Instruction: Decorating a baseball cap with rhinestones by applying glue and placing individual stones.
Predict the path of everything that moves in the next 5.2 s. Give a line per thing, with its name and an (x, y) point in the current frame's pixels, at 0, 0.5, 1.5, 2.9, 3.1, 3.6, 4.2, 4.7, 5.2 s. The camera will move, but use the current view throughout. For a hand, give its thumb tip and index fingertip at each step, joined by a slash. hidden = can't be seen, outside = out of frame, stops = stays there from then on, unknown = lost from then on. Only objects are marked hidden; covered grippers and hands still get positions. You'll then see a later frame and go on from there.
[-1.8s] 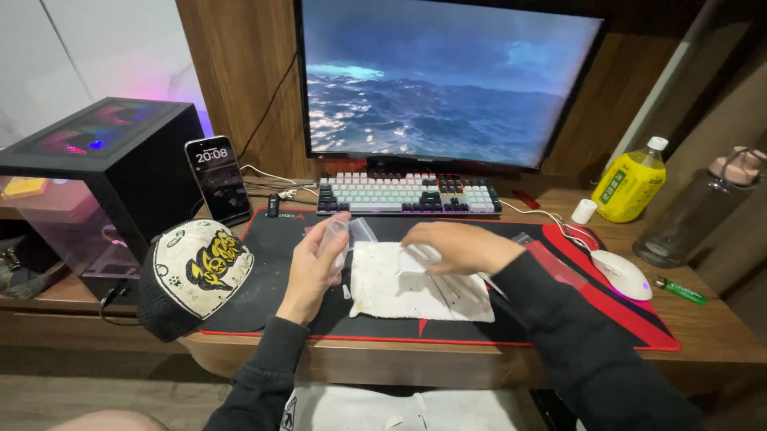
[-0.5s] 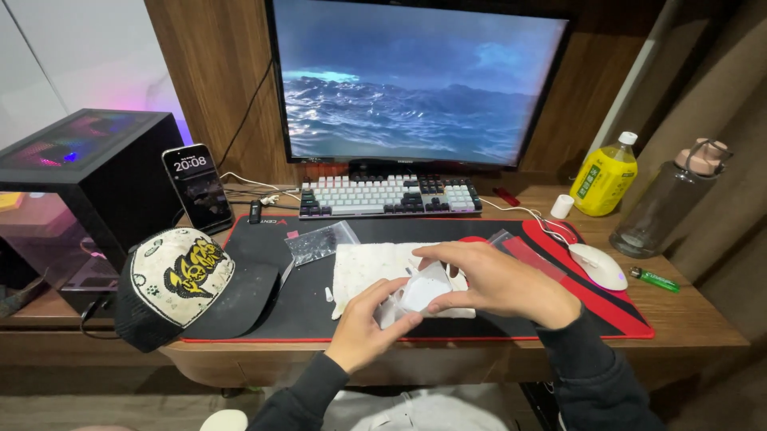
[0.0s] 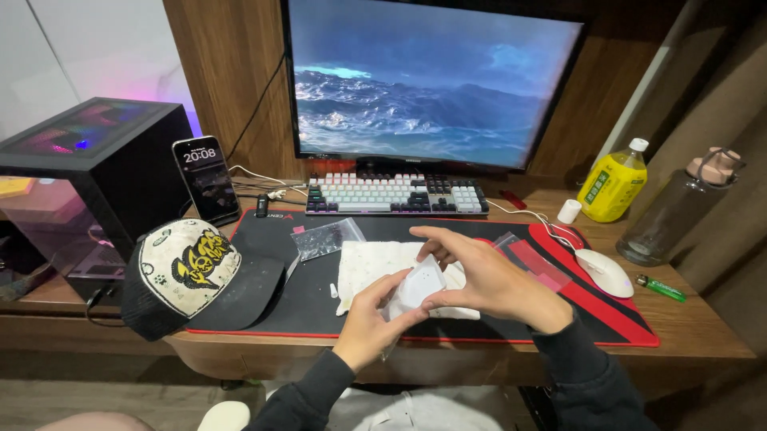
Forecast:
small white rhinestone tray: (421, 285) (420, 290) (401, 276) (437, 234) stops
clear zip bag with a few green rhinestones: (392, 321) (398, 322) (385, 311) (353, 270) (376, 281) (393, 288) (397, 295) (394, 299) (403, 291)
left hand: (425, 312)/(417, 273) (435, 311)/(420, 258) (416, 296)/(395, 254) (334, 231)/(352, 209) (351, 235)/(383, 214) (383, 252)/(393, 251) (392, 264)/(400, 276) (384, 265)/(389, 283) (391, 266)/(390, 262)
right hand: (426, 304)/(411, 233) (424, 312)/(404, 240) (417, 262)/(423, 206) (436, 248)/(431, 241) (396, 273)/(385, 267) (399, 262)/(397, 261) (397, 271)/(396, 272) (397, 276)/(396, 280) (414, 262)/(410, 263)

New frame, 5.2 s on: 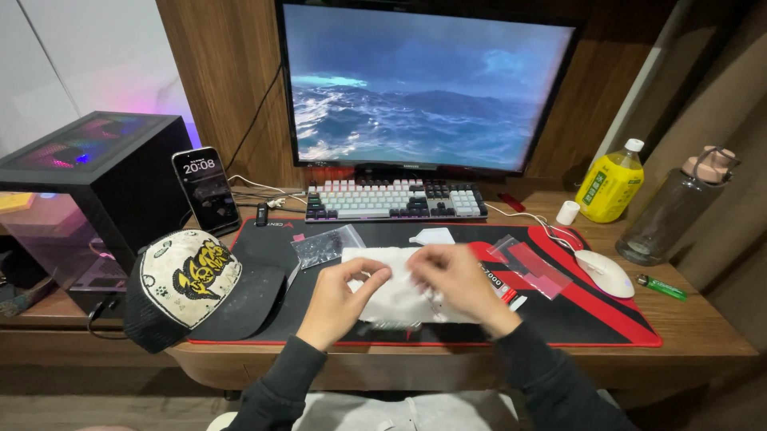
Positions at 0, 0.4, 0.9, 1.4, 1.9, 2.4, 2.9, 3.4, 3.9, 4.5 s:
small white rhinestone tray: (434, 237) (434, 237) (431, 232) (418, 223) hidden hidden hidden hidden hidden hidden
clear zip bag with a few green rhinestones: (397, 295) (537, 227) (518, 236) stops
clear zip bag of black rhinestones: (326, 248) (326, 248) (323, 228) (280, 187) (340, 224) (423, 221) (386, 237) (388, 229) (397, 254) (401, 284)
left hand: (388, 270)/(387, 267) (337, 263)/(328, 251) (346, 242)/(341, 240) (295, 189)/(299, 188) (371, 232)/(370, 231) (393, 242)/(398, 243) (395, 251)/(391, 250) (399, 255)/(372, 266) (409, 255)/(395, 238) (392, 260)/(398, 272)
right hand: (411, 266)/(408, 267) (539, 224)/(541, 224) (444, 224)/(447, 220) (442, 215)/(442, 215) (385, 228)/(382, 231) (412, 240)/(407, 254) (412, 243)/(403, 241) (402, 252)/(407, 241) (417, 247)/(419, 253) (415, 260)/(415, 266)

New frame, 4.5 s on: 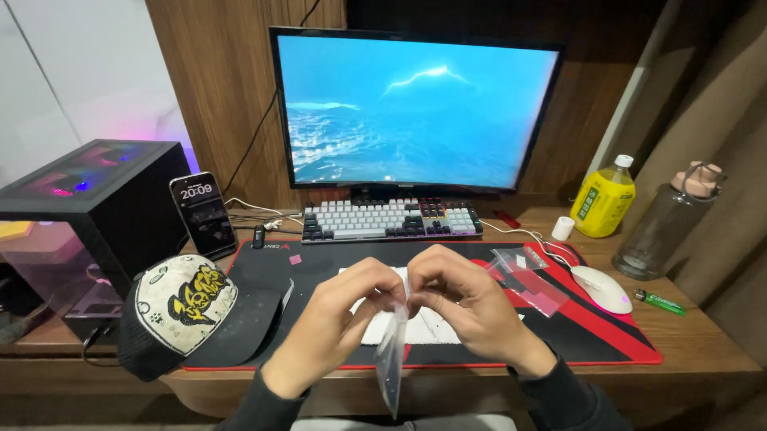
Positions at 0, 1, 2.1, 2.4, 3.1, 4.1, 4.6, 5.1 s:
clear zip bag of black rhinestones: (392, 347) (384, 318) (413, 299) (426, 289) (398, 292) (400, 291) stops
left hand: (391, 292)/(396, 305) (358, 280)/(365, 277) (392, 296)/(396, 269) (318, 265)/(316, 263) (325, 281)/(322, 283) (328, 284)/(325, 285) (330, 285)/(326, 287) (331, 286)/(326, 292)
right hand: (413, 291)/(413, 298) (390, 306)/(367, 269) (412, 277)/(391, 262) (414, 260)/(403, 258) (383, 284)/(402, 275) (390, 303)/(396, 270) stops

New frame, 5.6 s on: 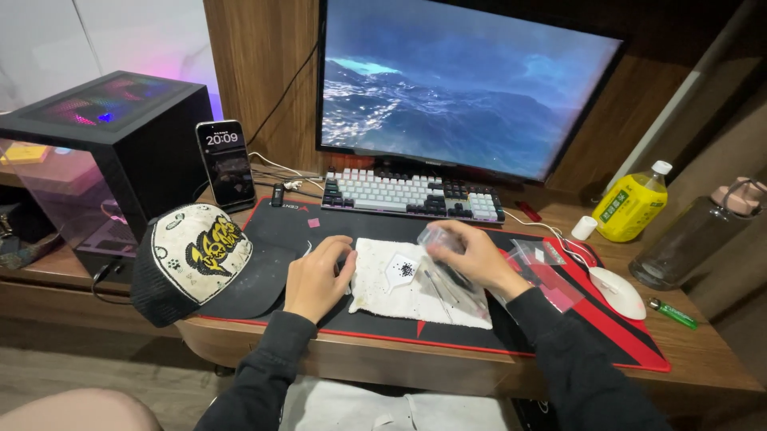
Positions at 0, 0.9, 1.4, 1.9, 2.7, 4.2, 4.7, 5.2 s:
clear zip bag of black rhinestones: (443, 249) (397, 238) (379, 235) (372, 208) stops
left hand: (354, 254)/(348, 258) (398, 199)/(400, 216) (368, 196)/(364, 219) (361, 271)/(358, 265) (349, 266)/(347, 264) (279, 330)/(293, 316) (242, 312)/(274, 308) (256, 314)/(288, 308)
right hand: (426, 252)/(429, 225) (403, 206)/(407, 213) (380, 205)/(380, 206) (372, 183)/(373, 191) (380, 301)/(407, 242) (396, 296)/(406, 236) (406, 289)/(410, 255) (333, 265)/(336, 255)

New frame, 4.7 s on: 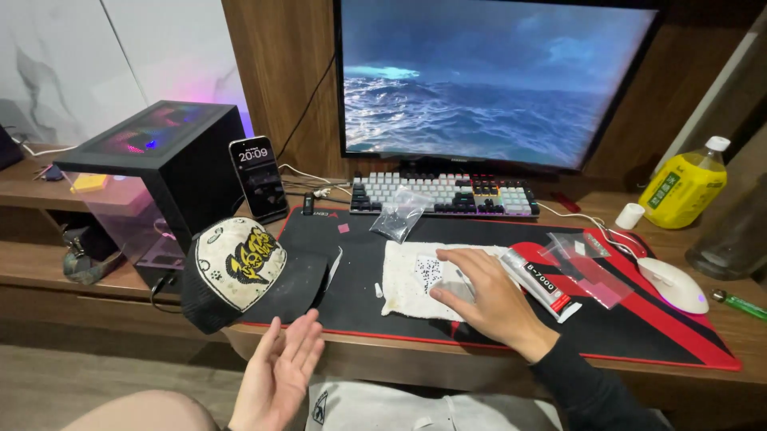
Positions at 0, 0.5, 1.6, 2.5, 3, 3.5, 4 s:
black and cream baseball cap with yellow logo: (251, 271) (251, 271) (406, 187) (378, 252) (400, 297) (408, 300) (422, 308)
B-7000 glue tube: (539, 284) (539, 284) (539, 284) (539, 284) (528, 276) (621, 211) (633, 277)
left hand: (277, 322)/(307, 316) (291, 323)/(320, 316) (315, 171)/(336, 198) (350, 191)/(355, 205) (384, 226)/(389, 234) (401, 223)/(382, 249) (425, 236)/(380, 254)
right hand: (434, 294)/(437, 259) (361, 273)/(363, 262) (478, 250)/(498, 220) (479, 256)/(469, 262) (514, 284)/(518, 249) (629, 251)/(676, 144) (557, 270)/(512, 226)

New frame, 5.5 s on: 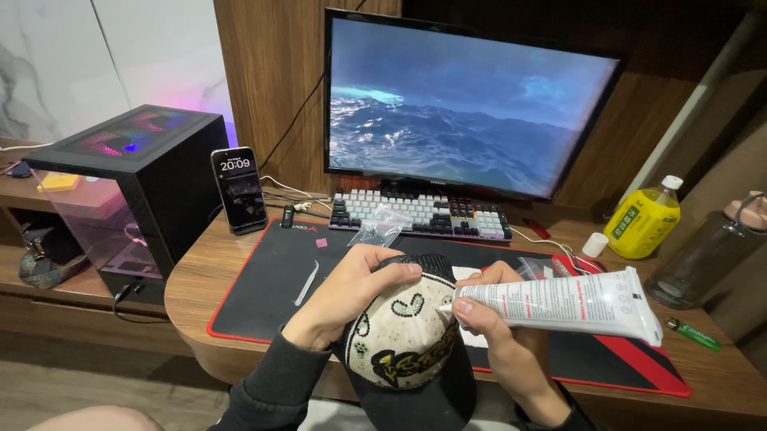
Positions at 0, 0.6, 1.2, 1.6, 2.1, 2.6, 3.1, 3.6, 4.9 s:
black and cream baseball cap with yellow logo: (407, 335) (408, 336) (409, 336) (406, 337) (403, 337) (406, 348) (408, 357) (419, 360) (413, 344)
B-7000 glue tube: (554, 304) (555, 312) (588, 324) (550, 327) (544, 330) (534, 319) (558, 317) (557, 306) (571, 307)
left hand: (422, 268)/(386, 288) (422, 269)/(382, 288) (421, 268)/(378, 285) (423, 262)/(376, 282) (424, 261)/(377, 282) (438, 277)/(404, 304) (448, 266)/(390, 299) (440, 263)/(394, 297) (414, 242)/(396, 288)
right hand: (459, 302)/(477, 311) (458, 304)/(471, 306) (487, 304)/(491, 296) (447, 322)/(457, 316) (445, 319)/(458, 317) (436, 320)/(450, 320) (456, 304)/(468, 307) (456, 299)/(466, 302) (461, 319)/(474, 319)

